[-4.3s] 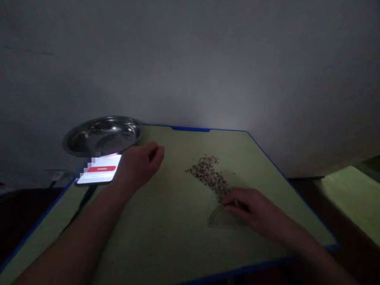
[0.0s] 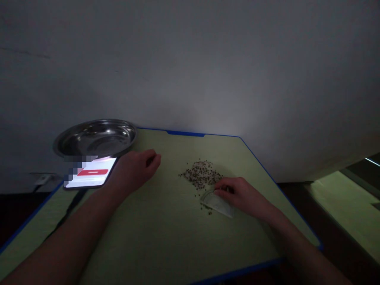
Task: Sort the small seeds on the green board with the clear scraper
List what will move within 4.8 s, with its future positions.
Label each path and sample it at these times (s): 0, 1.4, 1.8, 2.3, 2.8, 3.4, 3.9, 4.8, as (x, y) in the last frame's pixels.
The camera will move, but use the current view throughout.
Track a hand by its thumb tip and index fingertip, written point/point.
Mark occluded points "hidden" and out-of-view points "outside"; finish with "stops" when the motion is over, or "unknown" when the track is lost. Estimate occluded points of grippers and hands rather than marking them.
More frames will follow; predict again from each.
clear plastic protractor scraper: (217, 203) (214, 203) (218, 198) (211, 198) (225, 200) (215, 201) (212, 204) (202, 195)
right hand: (217, 192)/(215, 195) (214, 191)/(213, 196) (218, 186)/(217, 190) (210, 187)/(208, 192) (223, 189)/(222, 195) (213, 190)/(214, 196) (212, 193)/(213, 199) (201, 183)/(201, 187)

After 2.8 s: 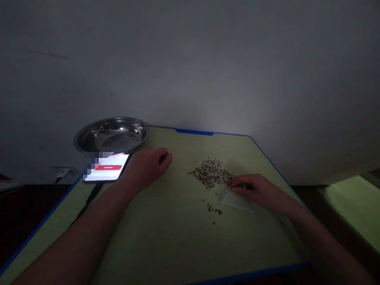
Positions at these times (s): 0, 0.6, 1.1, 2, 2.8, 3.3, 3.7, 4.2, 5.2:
clear plastic protractor scraper: (236, 199) (226, 200) (222, 202) (212, 193) (203, 217) (226, 215) (200, 217) (218, 223) (210, 268)
right hand: (234, 189)/(233, 194) (224, 189)/(224, 194) (222, 192)/(223, 197) (212, 182)/(211, 185) (198, 206)/(197, 207) (225, 202)/(225, 208) (197, 206)/(197, 208) (216, 211)/(216, 215) (211, 251)/(209, 260)

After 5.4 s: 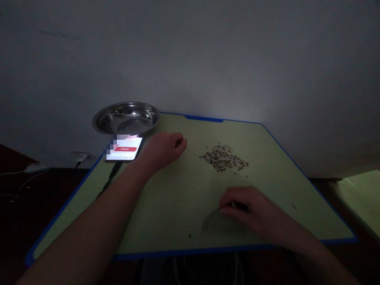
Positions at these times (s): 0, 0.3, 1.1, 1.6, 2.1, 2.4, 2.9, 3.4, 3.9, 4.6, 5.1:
clear plastic protractor scraper: (220, 222) (195, 215) (227, 225) (270, 165) (244, 165) (240, 175) (254, 185) (261, 205) (237, 184) (253, 196) (255, 211)
pile of small mixed seeds: (223, 158) (223, 158) (223, 158) (223, 158) (221, 156) (221, 159) (219, 167) (219, 167) (219, 161) stops
left hand: (186, 142)/(178, 150) (185, 142)/(178, 150) (185, 143)/(179, 150) (172, 144)/(183, 138) (173, 143)/(181, 142) (175, 144)/(181, 145) (177, 147)/(181, 152) stops
right hand: (220, 209)/(219, 214) (193, 201)/(191, 204) (226, 211)/(226, 215) (273, 158)/(275, 165) (246, 158)/(245, 158) (239, 167)/(239, 167) (258, 175)/(256, 178) (260, 192)/(257, 197) (237, 175)/(235, 178) (254, 187)/(254, 193) (254, 198)/(254, 204)

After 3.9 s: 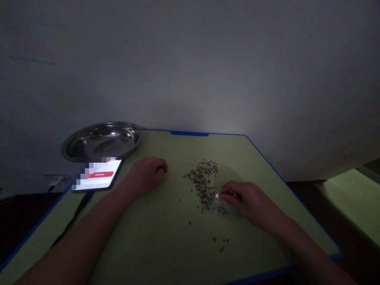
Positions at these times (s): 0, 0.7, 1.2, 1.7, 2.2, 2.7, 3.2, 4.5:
clear plastic protractor scraper: (223, 206) (240, 219) (243, 237) (234, 232) (227, 230) (236, 223) (249, 248) (248, 228)
right hand: (223, 195)/(222, 199) (241, 208)/(241, 214) (241, 221)/(241, 228) (235, 220)/(234, 226) (230, 216)/(227, 222) (237, 212)/(234, 215) (257, 238)/(249, 238) (251, 216)/(249, 220)

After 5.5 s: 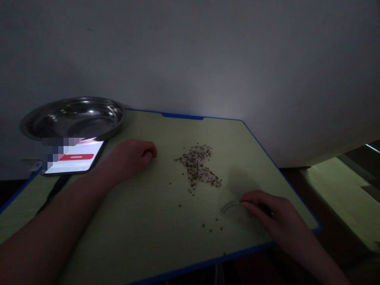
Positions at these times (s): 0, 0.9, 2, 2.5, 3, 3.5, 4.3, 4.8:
clear plastic protractor scraper: (240, 215) (218, 208) (203, 176) (197, 174) (191, 176) (193, 179) (190, 178) (206, 175)
pile of small mixed seeds: (197, 165) (197, 165) (197, 164) (191, 162) stops
right hand: (243, 205)/(240, 208) (222, 197)/(220, 201) (204, 166)/(205, 168) (197, 166)/(198, 168) (192, 166)/(193, 169) (195, 170)/(196, 172) (192, 169)/(193, 171) (203, 164)/(204, 168)

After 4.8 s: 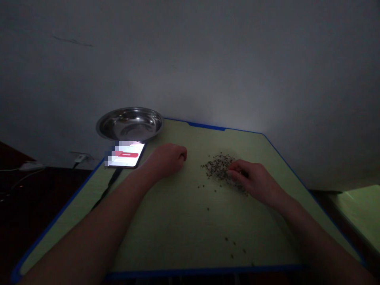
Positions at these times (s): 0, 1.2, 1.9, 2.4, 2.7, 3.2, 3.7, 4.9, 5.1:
clear plastic protractor scraper: (233, 181) (201, 200) (209, 208) (214, 207) (210, 223) (264, 239) (237, 225) (211, 240) (196, 260)
right hand: (230, 171)/(230, 175) (201, 188)/(199, 189) (208, 196)/(206, 197) (213, 199)/(212, 200) (210, 211)/(208, 214) (276, 238)/(271, 234) (244, 214)/(237, 203) (210, 225)/(204, 226) (189, 243)/(190, 250)

